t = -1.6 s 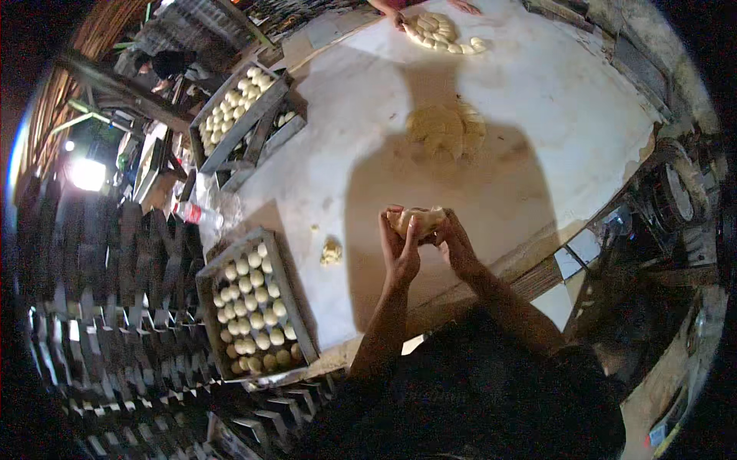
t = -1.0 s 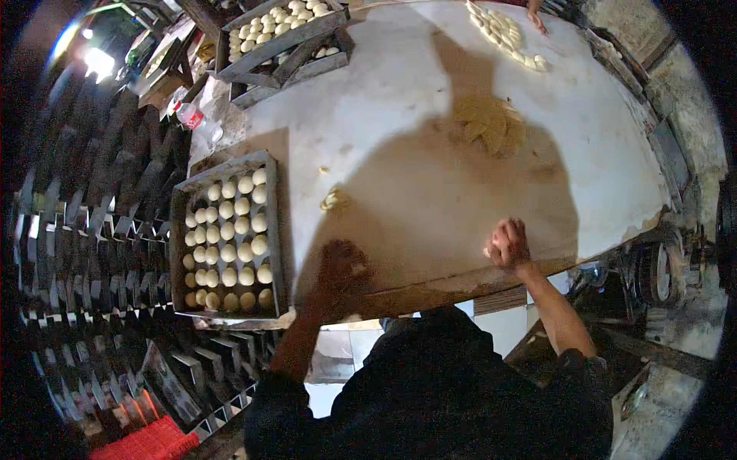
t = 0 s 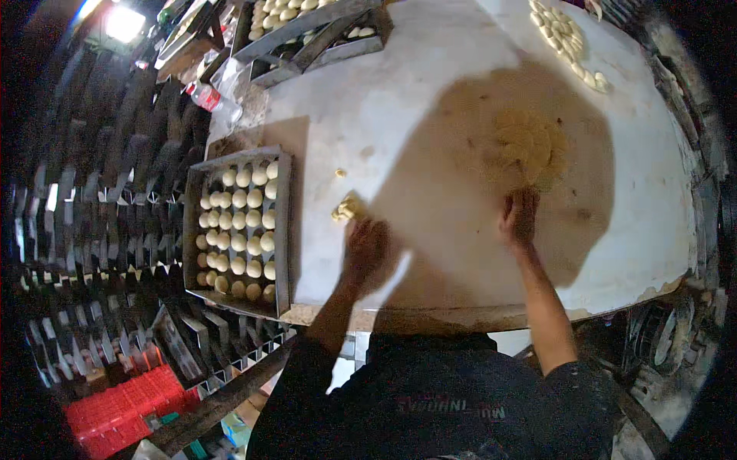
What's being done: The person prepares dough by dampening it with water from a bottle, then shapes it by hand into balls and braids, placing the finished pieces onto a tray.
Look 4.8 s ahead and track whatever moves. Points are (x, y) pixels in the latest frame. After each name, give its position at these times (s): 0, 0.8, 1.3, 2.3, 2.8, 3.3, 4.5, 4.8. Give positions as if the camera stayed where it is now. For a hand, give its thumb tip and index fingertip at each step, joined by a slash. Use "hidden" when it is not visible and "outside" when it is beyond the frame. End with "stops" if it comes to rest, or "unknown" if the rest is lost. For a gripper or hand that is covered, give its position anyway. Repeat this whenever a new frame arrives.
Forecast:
small dough scrap: (347, 208) (330, 225) (407, 248) (413, 233) stops
dough ball: hidden hidden hidden hidden hidden (490, 266) (456, 232) (446, 222)
left hand: (387, 242)/(384, 234) (288, 242)/(290, 229) (409, 254)/(412, 245) (365, 314)/(372, 302) (383, 321)/(388, 309) (380, 251)/(375, 236) (387, 288)/(388, 277) (234, 219)/(229, 203)
right hand: (504, 203)/(508, 198) (334, 229)/(341, 214) (407, 251)/(415, 254) (361, 329)/(370, 307) (416, 280)/(424, 273) (479, 259)/(486, 251) (494, 238)/(496, 238) (446, 213)/(453, 215)

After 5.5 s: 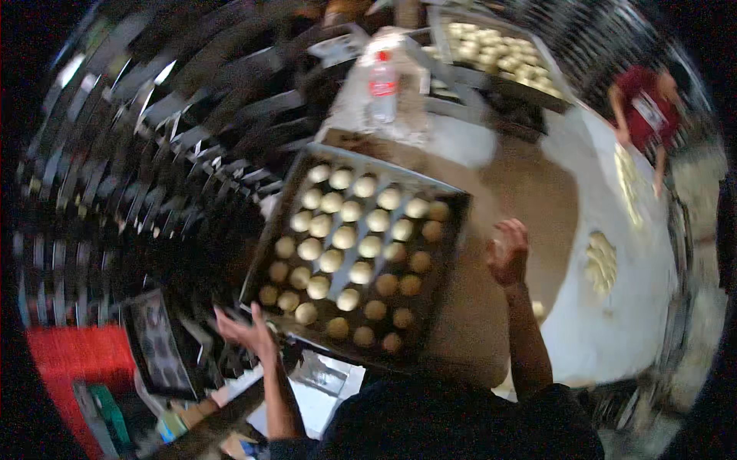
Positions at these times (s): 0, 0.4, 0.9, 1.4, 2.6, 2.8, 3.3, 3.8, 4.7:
dark metal baking tray with round marks: (158, 343) (158, 343) (158, 343) (161, 331) (362, 257) (376, 234) (391, 248) stops
small dough scrap: (537, 309) hidden hidden hidden hidden hidden (615, 350) (611, 337) (611, 337)
left hand: (257, 302)/(221, 304) (341, 321)/(300, 314) (332, 367)/(300, 358) (182, 392)/(189, 384) (334, 377)/(328, 373) (331, 355)/(327, 348) (405, 353)/(369, 336) (580, 298)/(575, 295) (567, 336)/(558, 334)
right hand: (489, 241)/(500, 226) (506, 325)/(518, 312) (490, 238)/(490, 227) (554, 274)/(556, 268) (562, 292)/(566, 284) (568, 311)/(570, 307) (610, 347)/(618, 341) (601, 293)/(602, 291) (566, 337)/(562, 336)

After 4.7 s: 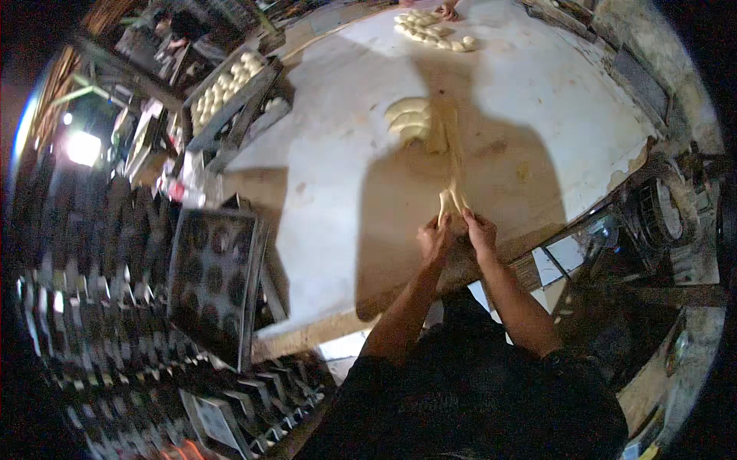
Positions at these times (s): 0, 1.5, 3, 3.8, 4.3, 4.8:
dough ball: (462, 205) hidden (410, 231) (506, 206) (462, 220) (450, 214)
left hand: (445, 215)/(445, 219) (352, 242)/(350, 240) (380, 253)/(376, 249) (429, 177)/(421, 169) (356, 268)/(347, 252) (336, 251)/(334, 245)
right hand: (461, 213)/(463, 215) (431, 218)/(431, 213) (399, 225)/(414, 227) (501, 198)/(502, 204) (457, 223)/(454, 213) (450, 192)/(447, 183)

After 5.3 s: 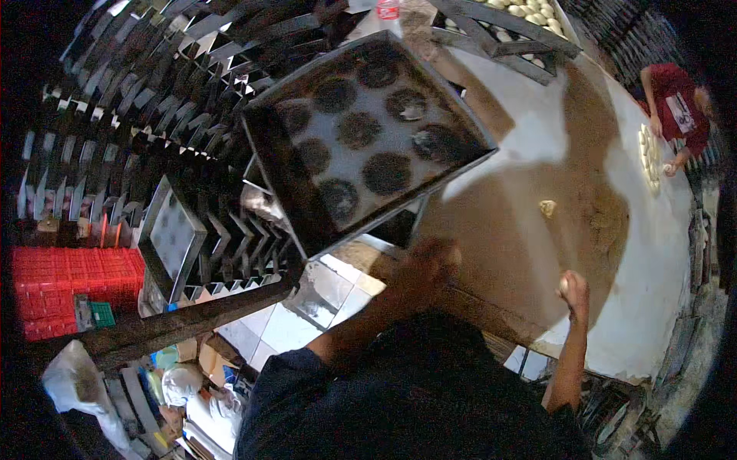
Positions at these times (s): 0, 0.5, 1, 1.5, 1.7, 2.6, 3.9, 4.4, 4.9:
dough ball: (453, 255) (326, 223) (321, 232) stops
dough ball: (564, 284) (348, 208) stops
dough ball: hidden hidden hidden (594, 233) (602, 257) (496, 308) hidden hidden hidden
dough ball: hidden hidden hidden hidden hidden (609, 345) (572, 320) (560, 319) (537, 290)
left hand: (443, 269)/(442, 244) (331, 228)/(323, 188) (557, 297)/(560, 282) (597, 247)/(584, 233) (602, 261)/(592, 254) (502, 316)/(488, 298) (468, 273)/(466, 248) (499, 278)/(504, 268) (477, 242)/(473, 231)
right hand: (561, 274)/(559, 277) (368, 221)/(372, 208) (616, 249)/(617, 245) (608, 224)/(606, 227) (614, 262)/(609, 264) (614, 348)/(618, 336) (574, 317)/(573, 316) (554, 317)/(557, 310) (584, 291)/(588, 286)

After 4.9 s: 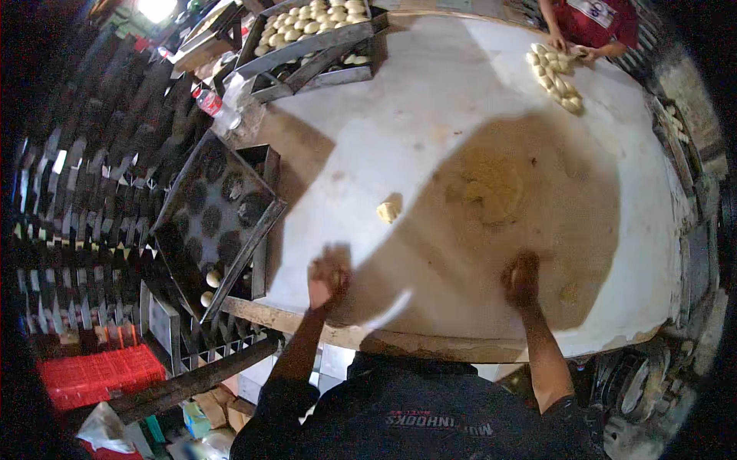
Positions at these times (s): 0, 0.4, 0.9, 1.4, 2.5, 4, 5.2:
dough ball: (411, 297) (335, 273) (237, 236) stops
left hand: (353, 265)/(349, 256) (373, 295)/(373, 281) (240, 253)/(230, 232) (339, 251)/(331, 227) (466, 163)/(462, 154) (349, 296)/(343, 284) (377, 233)/(373, 229)
right hand: (507, 275)/(510, 268) (504, 275)/(506, 271) (231, 247)/(231, 233) (394, 235)/(394, 218) (531, 291)/(535, 288) (492, 316)/(498, 312) (480, 235)/(483, 236)

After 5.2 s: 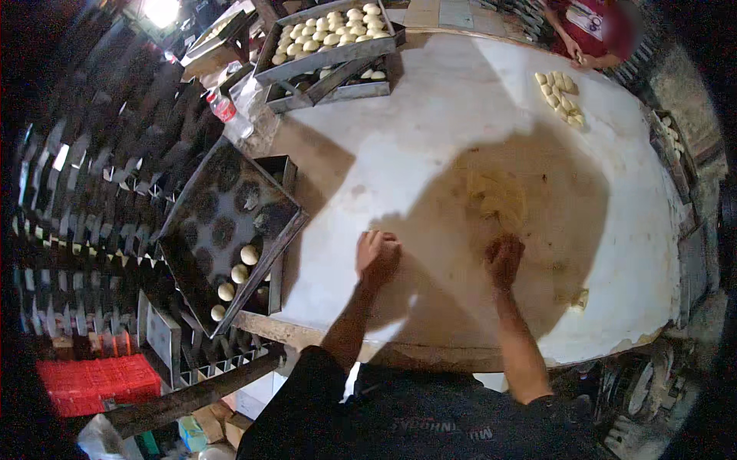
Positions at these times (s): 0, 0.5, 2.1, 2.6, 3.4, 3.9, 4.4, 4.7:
dough ball: hidden hidden (378, 264) (340, 254) (279, 237) (259, 239) stops
dough ball: hidden hidden hidden hidden (293, 213) (272, 215) stops
left hand: (391, 250)/(387, 245) (356, 298)/(364, 281) (393, 269)/(381, 258) (391, 264)/(390, 262) (282, 246)/(273, 220) (463, 280)/(464, 260) (490, 209)/(498, 212) (475, 221)/(481, 221)
right hand: (492, 248)/(494, 249) (368, 303)/(373, 291) (495, 290)/(502, 283) (507, 275)/(513, 274) (273, 226)/(272, 213) (502, 238)/(506, 236) (501, 212)/(501, 216) (492, 232)/(487, 231)

